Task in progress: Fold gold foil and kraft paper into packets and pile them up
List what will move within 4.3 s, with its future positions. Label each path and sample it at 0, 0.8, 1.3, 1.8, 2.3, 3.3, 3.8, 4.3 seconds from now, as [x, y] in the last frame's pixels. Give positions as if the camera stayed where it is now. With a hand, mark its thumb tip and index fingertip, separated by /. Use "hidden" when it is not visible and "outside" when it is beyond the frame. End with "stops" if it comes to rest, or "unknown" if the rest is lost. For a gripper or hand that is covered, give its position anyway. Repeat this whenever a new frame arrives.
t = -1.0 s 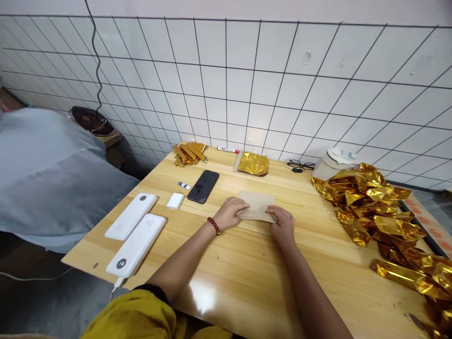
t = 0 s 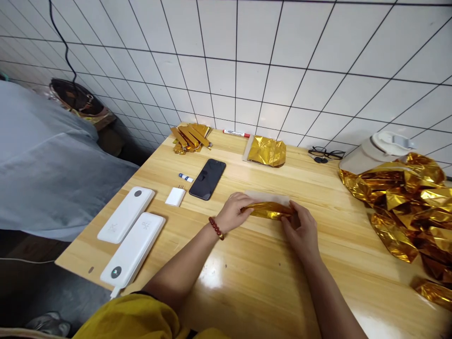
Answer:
gold foil sheet with kraft paper backing: [268, 206] [268, 207] [268, 208] [268, 207] [266, 220] [264, 213] [277, 211] [270, 209]
left hand: [253, 209]/[260, 205] [240, 209]/[258, 207] [255, 205]/[254, 191] [257, 216]/[253, 189] [250, 212]/[253, 186] [246, 198]/[240, 179] [261, 224]/[263, 206] [253, 203]/[253, 206]
right hand: [285, 217]/[289, 202] [295, 218]/[285, 214] [281, 216]/[290, 202] [281, 216]/[292, 200] [279, 220]/[297, 198] [275, 233]/[276, 212] [289, 221]/[287, 214] [278, 226]/[279, 235]

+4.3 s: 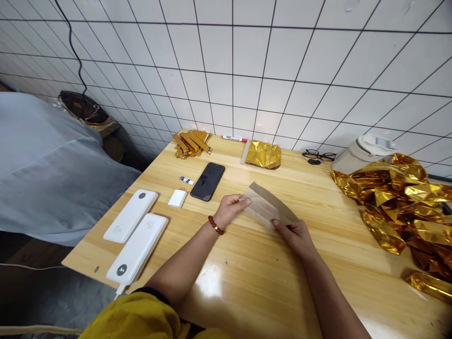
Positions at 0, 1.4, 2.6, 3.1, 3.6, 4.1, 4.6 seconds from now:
gold foil sheet with kraft paper backing: [267, 207] [273, 201] [279, 197] [279, 203] [277, 205] [269, 204] [277, 202]
left hand: [251, 201]/[251, 205] [230, 185]/[227, 172] [247, 187]/[232, 166] [253, 192]/[253, 182] [259, 198]/[250, 181] [256, 196]/[256, 195] [264, 204]/[265, 197]
right hand: [274, 222]/[276, 232] [294, 210]/[292, 224] [298, 208]/[292, 219] [298, 209]/[291, 218] [295, 211]/[290, 221] [287, 214]/[284, 221] [291, 210]/[288, 207]

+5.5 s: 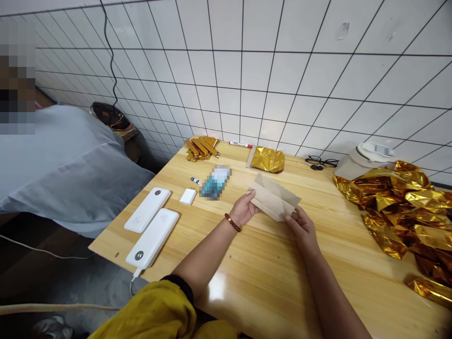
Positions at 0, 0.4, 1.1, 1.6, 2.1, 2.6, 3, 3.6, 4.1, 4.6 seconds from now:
gold foil sheet with kraft paper backing: [274, 198] [270, 197] [273, 202] [275, 203] [274, 202] [268, 202] [268, 202] [266, 200] [272, 206] [272, 209]
left hand: [256, 191]/[261, 190] [254, 190]/[260, 188] [265, 205]/[266, 196] [260, 194]/[264, 192] [259, 197]/[260, 191] [261, 198]/[266, 194] [261, 198]/[265, 193] [245, 191]/[260, 187] [256, 199]/[263, 191] [266, 201]/[269, 199]
right hand: [285, 216]/[286, 202] [278, 220]/[282, 201] [290, 211]/[286, 213] [282, 213]/[287, 202] [288, 209]/[288, 212] [282, 214]/[283, 208] [281, 215]/[285, 205] [277, 221]/[274, 215] [280, 215]/[297, 197] [279, 218]/[282, 207]

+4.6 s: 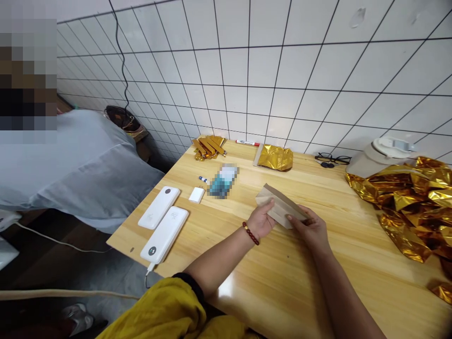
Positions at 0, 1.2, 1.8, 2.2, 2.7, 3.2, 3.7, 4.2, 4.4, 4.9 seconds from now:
left hand: [275, 199]/[278, 197] [261, 190]/[272, 191] [259, 192]/[270, 190] [265, 192]/[270, 192] [269, 194]/[275, 191] [269, 194]/[276, 191] [279, 203]/[280, 196] [283, 217]/[285, 202] [280, 208]/[283, 201] [279, 202]/[282, 199]
right hand: [288, 216]/[292, 205] [293, 215]/[286, 209] [306, 221]/[287, 219] [286, 218]/[289, 205] [291, 211]/[291, 207] [290, 212]/[290, 206] [296, 210]/[297, 203] [298, 209]/[298, 202] [298, 210]/[297, 200] [290, 215]/[289, 205]

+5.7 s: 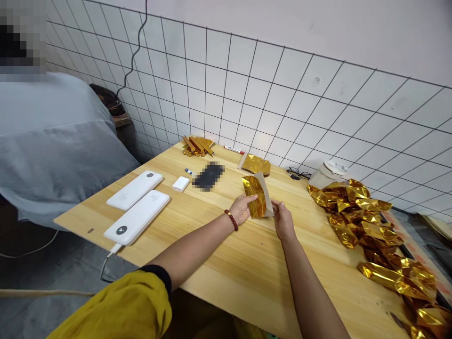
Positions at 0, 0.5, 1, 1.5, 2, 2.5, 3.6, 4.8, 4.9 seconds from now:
gold foil sheet with kraft paper backing: [257, 196] [261, 196] [257, 196] [258, 195] [271, 199] [273, 206] [270, 207] [269, 219] [268, 218]
left hand: [258, 196]/[258, 193] [255, 195]/[256, 190] [251, 187]/[254, 187] [256, 193]/[258, 192] [260, 200]/[259, 197] [263, 208]/[265, 196] [271, 220]/[267, 223] [257, 218]/[263, 202] [255, 218]/[262, 203]
right hand: [280, 203]/[267, 199] [269, 207]/[269, 206] [266, 207]/[267, 202] [270, 205]/[270, 208] [287, 202]/[289, 202] [292, 202]/[292, 200] [279, 210]/[278, 209] [279, 228]/[281, 215] [281, 229]/[281, 216]

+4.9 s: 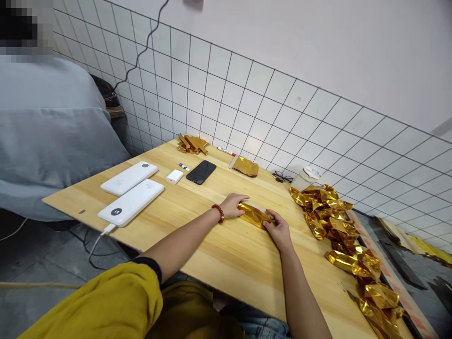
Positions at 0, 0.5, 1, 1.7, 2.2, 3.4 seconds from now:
left hand: [243, 213]/[250, 201] [242, 214]/[246, 213] [243, 214]/[246, 215] [247, 212]/[249, 208] [246, 218]/[250, 201] [250, 209]/[247, 205]
right hand: [264, 223]/[266, 212] [266, 224]/[265, 223] [266, 226]/[263, 224] [261, 223]/[272, 211] [261, 224]/[268, 215] [267, 223]/[270, 226]

